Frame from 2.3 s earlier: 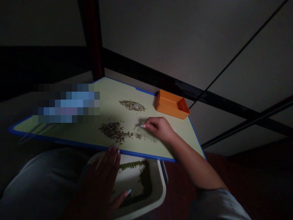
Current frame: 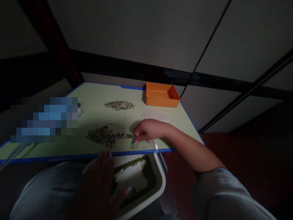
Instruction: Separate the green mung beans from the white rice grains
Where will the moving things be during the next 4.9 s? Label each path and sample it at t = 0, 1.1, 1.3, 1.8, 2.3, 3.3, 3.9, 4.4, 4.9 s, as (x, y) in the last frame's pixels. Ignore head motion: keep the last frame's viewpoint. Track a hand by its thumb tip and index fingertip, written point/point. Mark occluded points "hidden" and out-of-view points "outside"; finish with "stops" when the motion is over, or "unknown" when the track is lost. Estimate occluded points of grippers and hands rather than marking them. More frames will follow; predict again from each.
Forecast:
clear plastic scraper: (144, 144) (146, 137) (147, 136) (152, 131) (151, 131) (148, 134) (147, 125) (141, 133) (149, 133)
right hand: (135, 144)/(143, 141) (140, 130)/(146, 130) (142, 129)/(147, 130) (147, 126)/(151, 127) (144, 127)/(151, 127) (142, 129)/(147, 129) (141, 120)/(145, 119) (130, 130)/(136, 130) (141, 130)/(146, 130)

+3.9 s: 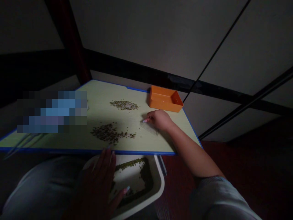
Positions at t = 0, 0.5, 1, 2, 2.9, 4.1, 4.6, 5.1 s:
clear plastic scraper: (150, 127) (143, 134) (151, 135) (152, 139) (151, 137) (147, 140) (146, 140) (144, 139)
right hand: (144, 121)/(148, 121) (134, 130)/(138, 131) (144, 131)/(148, 132) (144, 136)/(150, 135) (144, 133)/(149, 133) (140, 136)/(146, 136) (138, 135)/(144, 135) (137, 135)/(142, 135)

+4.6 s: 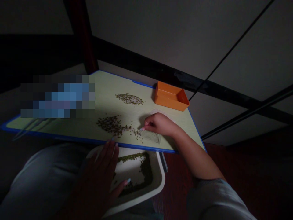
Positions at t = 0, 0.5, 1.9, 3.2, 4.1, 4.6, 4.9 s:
clear plastic scraper: (149, 135) (148, 135) (143, 141) (136, 134) (131, 134) (128, 137) (126, 138)
left hand: (128, 178)/(120, 148) (126, 178)/(120, 149) (127, 177)/(120, 149) (124, 175)/(115, 148) (123, 173)/(113, 147) (121, 170)/(113, 146) (121, 170)/(112, 146)
right hand: (142, 129)/(147, 130) (141, 129)/(146, 130) (133, 136)/(140, 135) (128, 129)/(135, 128) (121, 133)/(128, 130) (118, 135)/(126, 132) (117, 135)/(124, 133)

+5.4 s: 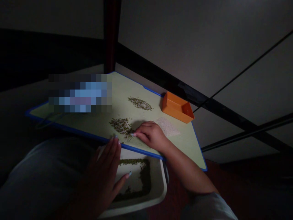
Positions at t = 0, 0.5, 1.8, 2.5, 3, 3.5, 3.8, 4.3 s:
clear plastic scraper: (136, 140) (133, 142) (137, 140) (138, 139) (129, 142) (144, 135) (157, 130) (159, 135)
left hand: (127, 172)/(123, 147) (124, 169)/(119, 143) (123, 168)/(118, 143) (122, 166)/(117, 142) (123, 166)/(116, 142) (122, 166)/(117, 143) (123, 167)/(116, 144) (126, 170)/(123, 145)
right hand: (132, 138)/(135, 137) (127, 138)/(132, 137) (130, 134)/(135, 137) (130, 135)/(135, 136) (123, 136)/(129, 137) (140, 129)/(144, 131) (153, 124)/(156, 127) (154, 130)/(158, 133)

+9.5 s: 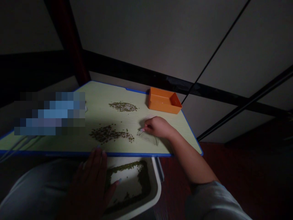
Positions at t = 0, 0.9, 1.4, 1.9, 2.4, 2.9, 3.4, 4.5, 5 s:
clear plastic scraper: (148, 137) (143, 140) (148, 135) (152, 128) (153, 125) (152, 126) (148, 131) (154, 133) (153, 131)
right hand: (143, 129)/(147, 131) (136, 134)/(140, 136) (143, 128)/(147, 131) (150, 120)/(154, 123) (152, 118)/(155, 120) (150, 118)/(153, 120) (143, 125)/(148, 127) (147, 129)/(152, 131) (150, 126)/(153, 127)

